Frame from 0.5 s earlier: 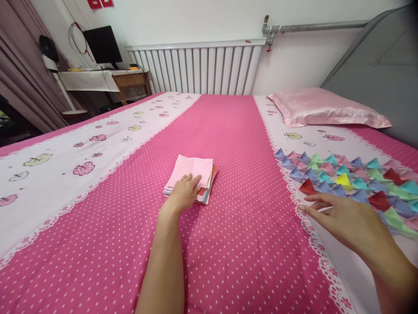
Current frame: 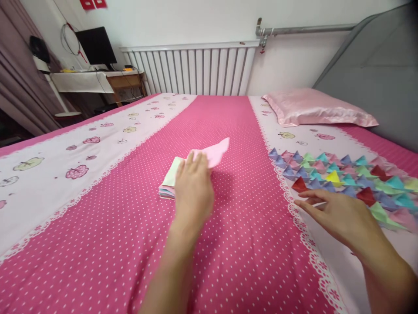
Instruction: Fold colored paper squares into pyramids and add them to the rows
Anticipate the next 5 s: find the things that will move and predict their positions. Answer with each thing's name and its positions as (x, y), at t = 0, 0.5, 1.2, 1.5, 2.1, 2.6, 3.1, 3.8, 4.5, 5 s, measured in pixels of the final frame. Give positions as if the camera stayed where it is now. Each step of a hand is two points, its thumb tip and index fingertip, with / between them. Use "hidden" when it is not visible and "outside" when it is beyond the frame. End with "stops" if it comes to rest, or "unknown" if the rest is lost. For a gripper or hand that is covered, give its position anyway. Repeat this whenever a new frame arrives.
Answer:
pink paper square: (210, 154) (254, 196) (258, 193) (249, 196) (255, 201) (259, 204) (264, 215) (259, 218) (248, 215) (252, 219)
left hand: (207, 171)/(208, 155) (266, 224)/(264, 205) (252, 207)/(250, 187) (246, 197)/(243, 184) (221, 197)/(221, 184) (234, 205)/(236, 189) (234, 200)/(241, 191) (255, 208)/(252, 193) (241, 212)/(238, 195) (218, 204)/(221, 193)
right hand: (298, 201)/(299, 198) (289, 190)/(280, 181) (241, 195)/(243, 181) (246, 196)/(249, 183) (279, 192)/(284, 178) (278, 195)/(278, 176) (275, 199)/(272, 190) (281, 206)/(284, 194) (250, 215)/(257, 197) (287, 209)/(283, 195)

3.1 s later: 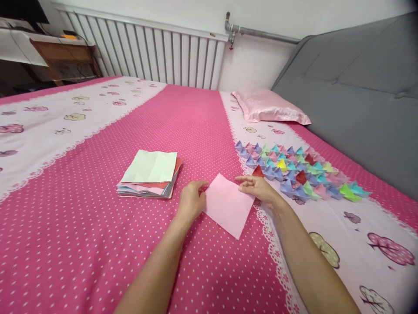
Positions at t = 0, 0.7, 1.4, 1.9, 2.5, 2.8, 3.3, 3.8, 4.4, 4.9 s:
pink paper square: (228, 204) (224, 207) (214, 206) (218, 209) (223, 211) (222, 225) (217, 212) (222, 207) (218, 197) (213, 207)
left hand: (201, 193)/(208, 184) (220, 198)/(218, 184) (209, 203)/(207, 187) (186, 199)/(190, 187) (201, 212)/(202, 191) (202, 224)/(215, 209) (201, 192)/(205, 183) (214, 202)/(217, 187) (211, 209)/(213, 190) (198, 202)/(195, 186)
right hand: (238, 188)/(235, 180) (242, 193)/(244, 182) (217, 205)/(224, 188) (247, 196)/(245, 184) (235, 191)/(235, 180) (236, 198)/(229, 190) (231, 204)/(234, 204) (233, 195)/(234, 187) (207, 206)/(210, 187) (230, 203)/(231, 187)

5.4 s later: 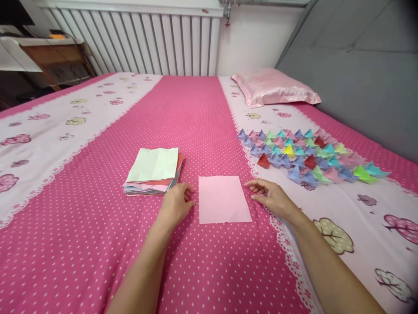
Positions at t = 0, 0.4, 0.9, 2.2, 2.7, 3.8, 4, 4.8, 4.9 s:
pink paper square: (223, 199) (223, 197) (223, 192) (217, 187) (216, 180) (212, 189) (213, 190) (214, 198) (214, 198)
left hand: (190, 201)/(193, 195) (191, 205)/(206, 195) (198, 202)/(208, 196) (222, 201)/(201, 180) (218, 197)/(197, 174) (205, 181)/(207, 177) (205, 181)/(210, 178) (208, 184)/(217, 181) (210, 188)/(217, 184)
right hand: (252, 194)/(245, 186) (247, 199)/(238, 195) (241, 196)/(237, 194) (225, 200)/(229, 177) (231, 191)/(230, 170) (224, 198)/(223, 192) (227, 200)/(228, 187) (228, 214)/(217, 215) (226, 214)/(216, 214)

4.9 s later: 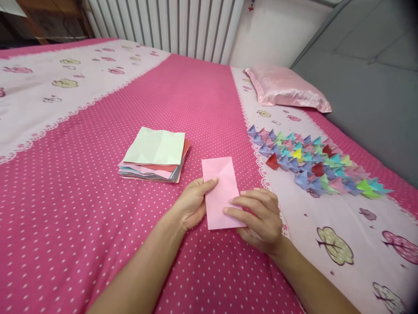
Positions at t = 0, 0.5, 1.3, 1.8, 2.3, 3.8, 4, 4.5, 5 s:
pink paper square: (222, 193) (230, 198) (238, 183) (246, 215) (248, 200) (244, 194) (248, 191) (239, 198) (242, 202)
left hand: (220, 180)/(228, 177) (221, 180)/(233, 180) (241, 193)/(249, 192) (246, 216)/(249, 226) (239, 191)/(246, 202) (249, 219)/(246, 208) (246, 211)/(243, 202) (229, 193)/(231, 195) (239, 199)/(242, 203)
right hand: (236, 211)/(227, 211) (238, 199)/(233, 195) (240, 195)/(239, 193) (245, 196)/(244, 180) (255, 184)/(255, 184) (244, 192)/(243, 187) (247, 188)/(245, 183) (242, 199)/(239, 189) (248, 199)/(245, 198)

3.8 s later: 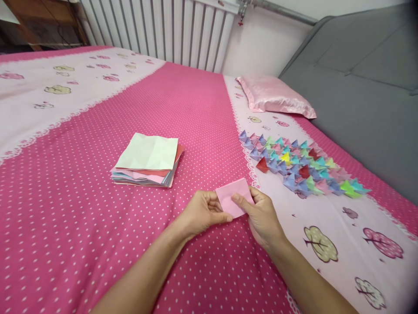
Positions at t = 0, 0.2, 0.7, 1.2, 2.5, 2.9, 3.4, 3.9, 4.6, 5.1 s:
pink paper square: (234, 197) (237, 195) (229, 201) (231, 205) (224, 208) (237, 198) (229, 188) (222, 183) stops
left hand: (238, 222)/(236, 211) (235, 213)/(233, 205) (220, 197)/(222, 199) (229, 203)/(232, 206) (219, 201)/(223, 204) (203, 189)/(206, 190) (231, 202)/(233, 185) (217, 186)/(222, 173) (214, 186)/(219, 174) (215, 184)/(219, 173)
right hand: (233, 195)/(233, 191) (236, 192)/(236, 187) (232, 202)/(229, 193) (237, 202)/(234, 202) (232, 200)/(231, 202) (246, 188)/(246, 189) (243, 184)/(241, 183) (232, 195)/(231, 180) (227, 199)/(230, 182) (230, 195)/(231, 183)

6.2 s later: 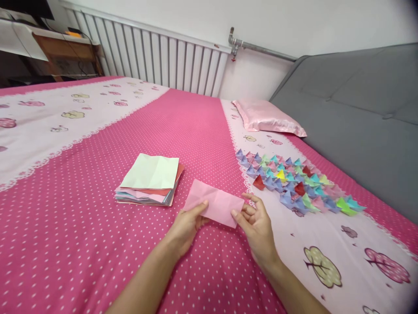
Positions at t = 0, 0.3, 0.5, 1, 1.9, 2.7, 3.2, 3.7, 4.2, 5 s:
pink paper square: (214, 203) (211, 202) (206, 200) (211, 206) (220, 198) (213, 208) (208, 206) (209, 207) (210, 208) (215, 197)
left hand: (210, 201)/(215, 198) (211, 201)/(213, 194) (208, 201)/(211, 197) (211, 207)/(215, 203) (223, 210)/(229, 210) (203, 208)/(204, 198) (220, 244)/(217, 218) (217, 246)/(215, 220) (217, 246)/(214, 220) (214, 228)/(207, 235)
right hand: (234, 210)/(241, 193) (232, 214)/(226, 206) (228, 226)/(220, 204) (227, 220)/(220, 214) (232, 213)/(241, 204) (229, 209)/(229, 208) (223, 216)/(224, 209) (230, 215)/(228, 209) (241, 210)/(239, 203) (234, 204)/(234, 195)

